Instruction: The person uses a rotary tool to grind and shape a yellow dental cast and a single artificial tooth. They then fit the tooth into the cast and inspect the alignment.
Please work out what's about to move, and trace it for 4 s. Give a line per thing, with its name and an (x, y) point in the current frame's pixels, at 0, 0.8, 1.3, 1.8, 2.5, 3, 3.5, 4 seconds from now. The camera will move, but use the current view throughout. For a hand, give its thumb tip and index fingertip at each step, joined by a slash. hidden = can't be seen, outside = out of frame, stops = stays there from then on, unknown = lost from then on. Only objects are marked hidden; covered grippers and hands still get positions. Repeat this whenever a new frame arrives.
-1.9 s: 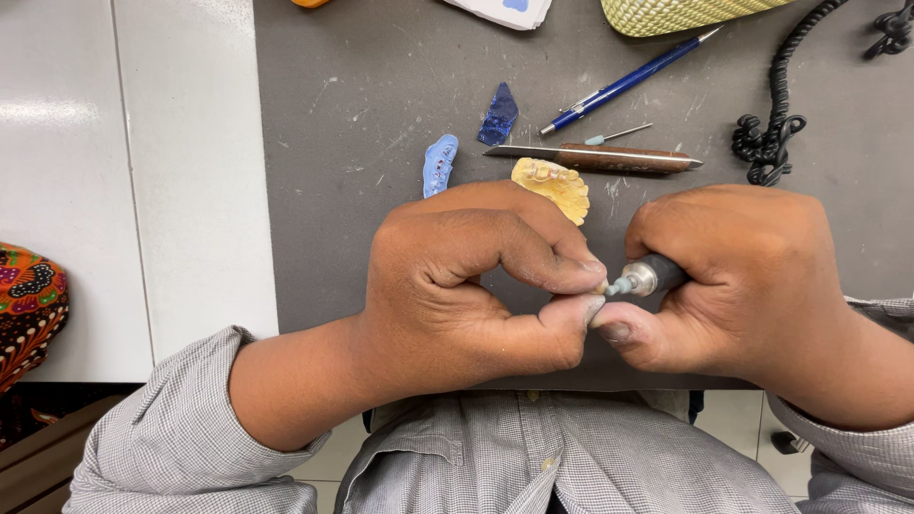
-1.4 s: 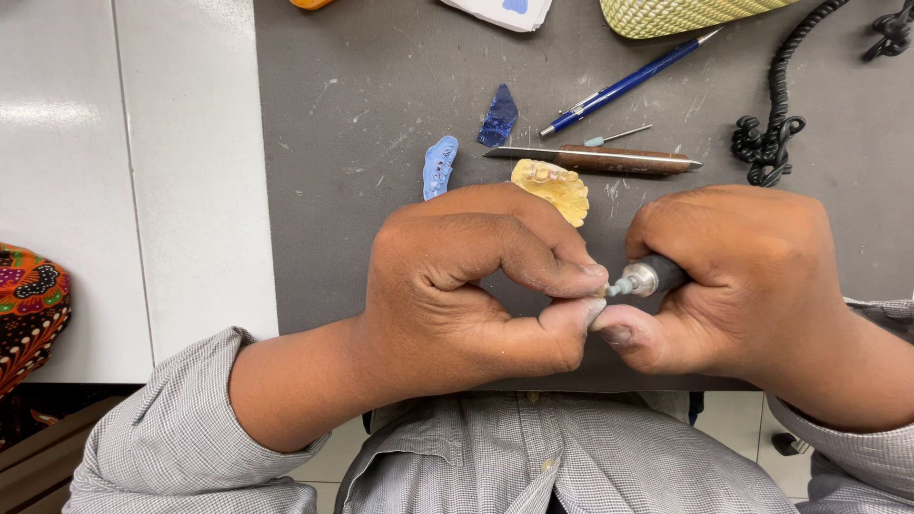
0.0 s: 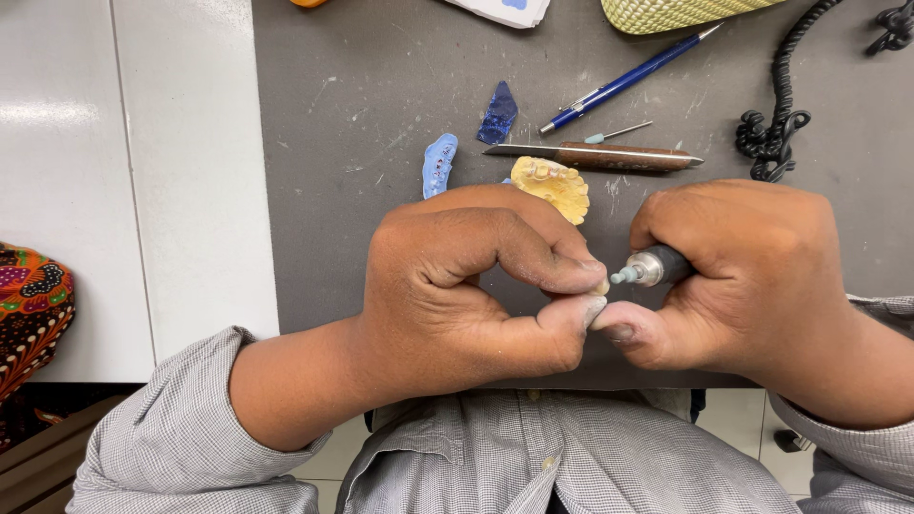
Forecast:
black rotary handpiece: (663, 264) (657, 274) (667, 270) (656, 281) (658, 277) (656, 278) (657, 275) (652, 283)

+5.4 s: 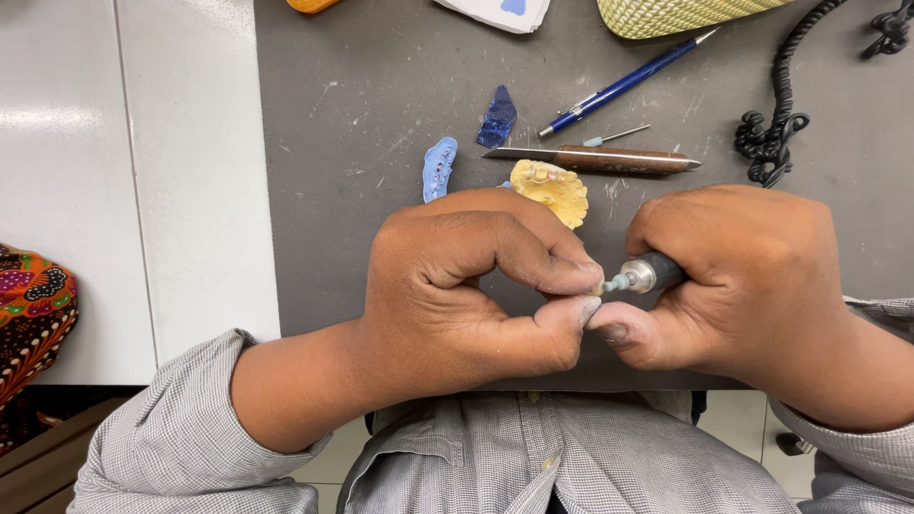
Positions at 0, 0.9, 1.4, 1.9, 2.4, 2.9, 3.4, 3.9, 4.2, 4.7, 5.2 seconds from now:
black rotary handpiece: (656, 271) (710, 261) (720, 171) (682, 121) outside (686, 9) (669, 48) (759, 25) (774, 132) (750, 179) (679, 188)
small artificial tooth: (596, 290) (600, 282) (549, 235) hidden hidden hidden (616, 182) (538, 106) (525, 68) (586, 165) (622, 273)
left hand: (587, 309)/(570, 286) (600, 316)/(561, 293) (546, 235)/(551, 214) (523, 251)/(536, 237) (601, 120)/(588, 115) (547, 169)/(543, 158) (603, 186)/(598, 159) (545, 114)/(521, 87) (526, 80)/(513, 53) (582, 177)/(582, 150) (618, 273)/(618, 270)
right hand: (586, 327)/(657, 271) (637, 275)/(662, 233) (677, 176)/(689, 157) (656, 173)/(683, 111) outside (656, 70)/(686, 13) (730, 107)/(748, 64) (785, 134)/(810, 44) (779, 216)/(778, 171) (683, 232)/(704, 171) (761, 220)/(753, 207)

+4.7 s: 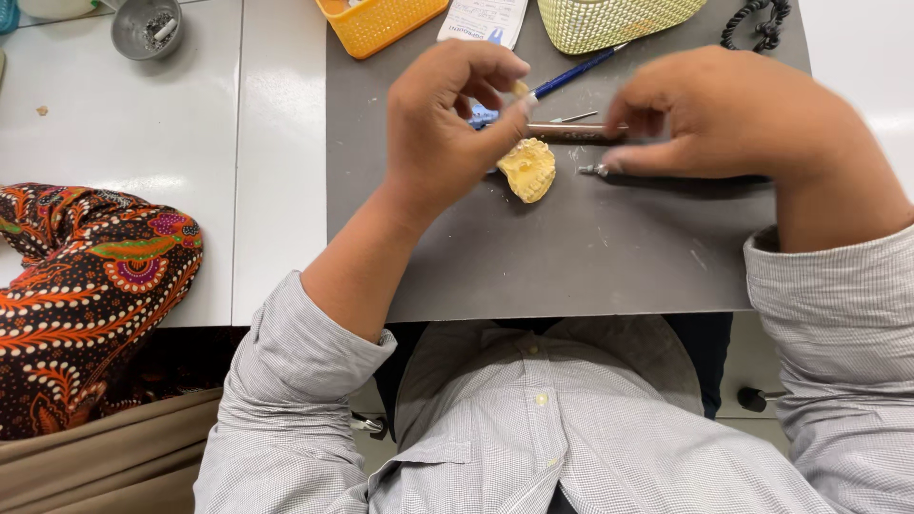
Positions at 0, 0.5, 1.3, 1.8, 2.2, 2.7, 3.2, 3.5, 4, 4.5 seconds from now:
black rotary handpiece: (678, 177) (724, 170) stops
small artificial tooth: (521, 89) (549, 137) (548, 151) (553, 150) (550, 153) (546, 154) (542, 152) (550, 156) (561, 159) (565, 166)
left hand: (523, 102)/(515, 73) (552, 148)/(542, 124) (551, 152)/(541, 141) (552, 154)/(545, 143) (551, 156)/(545, 143) (547, 157)/(540, 144) (545, 158)/(541, 131) (547, 150)/(539, 115) (554, 160)/(543, 137) (552, 165)/(549, 135)
right hand: (608, 166)/(612, 131) (620, 110)/(616, 108) (608, 204)/(602, 178) (606, 202)/(600, 184) (606, 198)/(600, 187) (597, 196)/(604, 185) (581, 158)/(577, 144) (569, 164)/(566, 155) (584, 161)/(567, 173) (587, 175)/(572, 182)

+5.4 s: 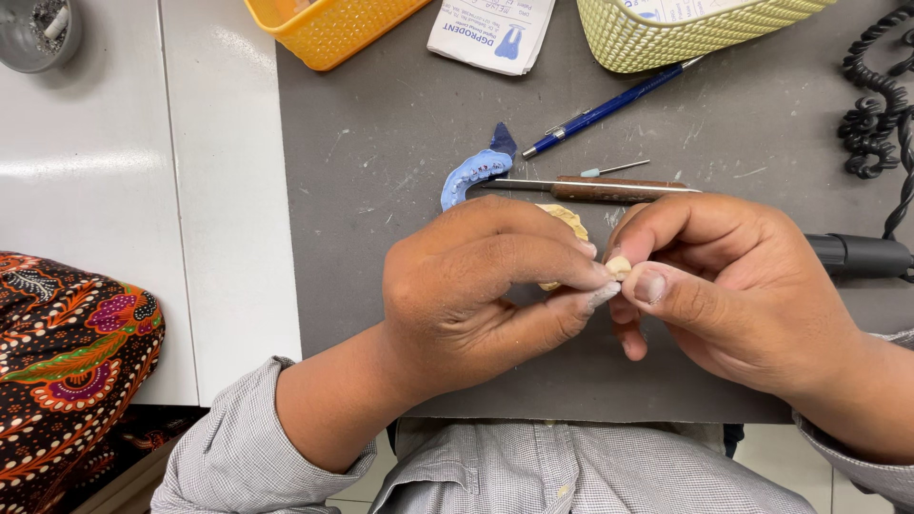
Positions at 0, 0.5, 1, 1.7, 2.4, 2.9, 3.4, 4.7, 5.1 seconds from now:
small artificial tooth: (618, 267) (618, 273) (611, 273) (612, 273) (625, 271) (615, 276) (610, 274) (692, 174) (780, 157)
yellow dental cast: (564, 228) (564, 228) (564, 228) (564, 228) (564, 228) (564, 228) (564, 228) (564, 247) (596, 255)
left hand: (606, 288)/(600, 263) (605, 292)/(583, 268) (595, 286)/(582, 260) (595, 288)/(583, 261) (594, 298)/(583, 263) (596, 297)/(591, 263) (590, 295)/(578, 269) (559, 303)/(562, 211) (591, 311)/(606, 222)
right hand: (646, 276)/(622, 269) (646, 286)/(623, 275) (644, 283)/(619, 272) (665, 276)/(623, 278) (657, 254)/(619, 274) (653, 280)/(621, 271) (643, 289)/(620, 267) (716, 157)/(697, 152) (810, 134)/(756, 124)

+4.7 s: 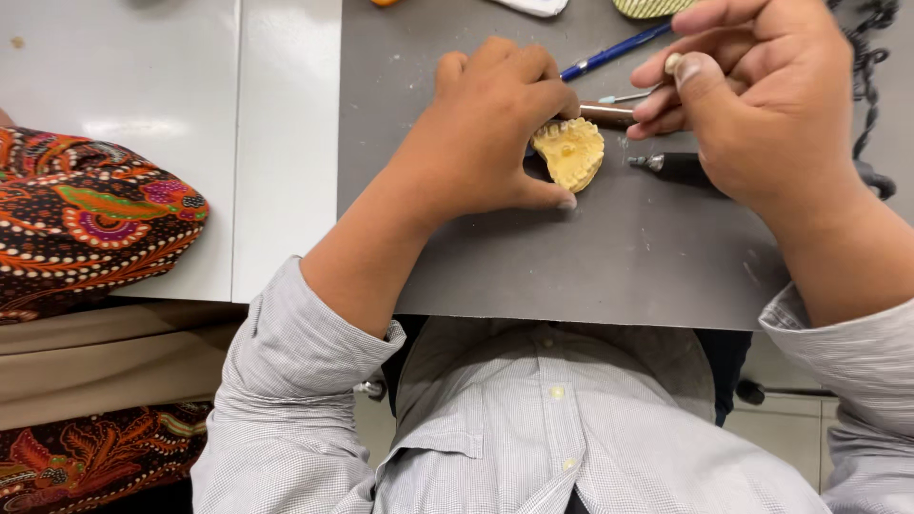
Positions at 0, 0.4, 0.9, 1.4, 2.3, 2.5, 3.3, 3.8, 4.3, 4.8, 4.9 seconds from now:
small artificial tooth: (673, 64) (732, 25) (681, 51) (608, 89) (645, 114) (637, 129) (648, 122) (644, 128) (644, 136) (647, 150) (647, 149)
yellow dental cast: (571, 153) (600, 121) (585, 74) (608, 125) (613, 133) (612, 140) (633, 163) (636, 165) (638, 173) (640, 184) (640, 183)
left hand: (564, 205)/(571, 117) (594, 175)/(609, 75) (584, 136)/outside (606, 182)/(647, 36) (600, 179)/(637, 35) (599, 173)/(642, 71) (617, 230)/(652, 78) (622, 232)/(645, 101) (633, 240)/(647, 97) (631, 248)/(623, 121) (629, 249)/(622, 129)
right hand: (690, 48)/(676, 44) (750, 2)/(715, 1) (655, 67)/(682, 33) (603, 107)/(625, 77) (618, 125)/(656, 109) (618, 140)/(664, 128) (671, 144)/(684, 93) (696, 147)/(698, 93) (697, 131)/(695, 100) (699, 141)/(699, 107) (701, 144)/(700, 110)

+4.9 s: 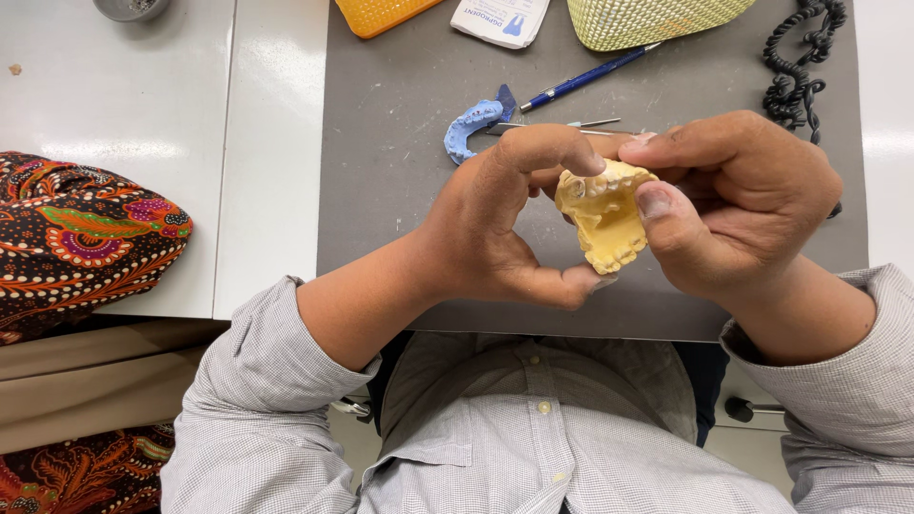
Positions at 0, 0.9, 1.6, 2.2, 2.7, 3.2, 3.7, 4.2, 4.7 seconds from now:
small artificial tooth: (610, 184) (651, 171) (627, 182) (618, 151) (617, 158) (611, 172) (607, 185) (603, 188) (604, 192)
yellow dental cast: (606, 214) (618, 198) (591, 196) (579, 172) (584, 190) (569, 182) (565, 193) (560, 197) (562, 201)
left hand: (599, 273)/(587, 167) (549, 252)/(610, 120) (506, 242)/(611, 123) (506, 214)/(589, 86) (551, 238)/(609, 105) (516, 193)/(599, 125) (504, 202)/(601, 143) (502, 206)/(595, 149) (503, 212)/(596, 154)
right hand: (655, 181)/(653, 153) (635, 258)/(706, 159) (594, 273)/(667, 146) (591, 254)/(646, 128) (612, 269)/(626, 148) (582, 251)/(645, 151) (579, 260)/(643, 165) (574, 259)/(649, 172) (575, 261)/(652, 174)

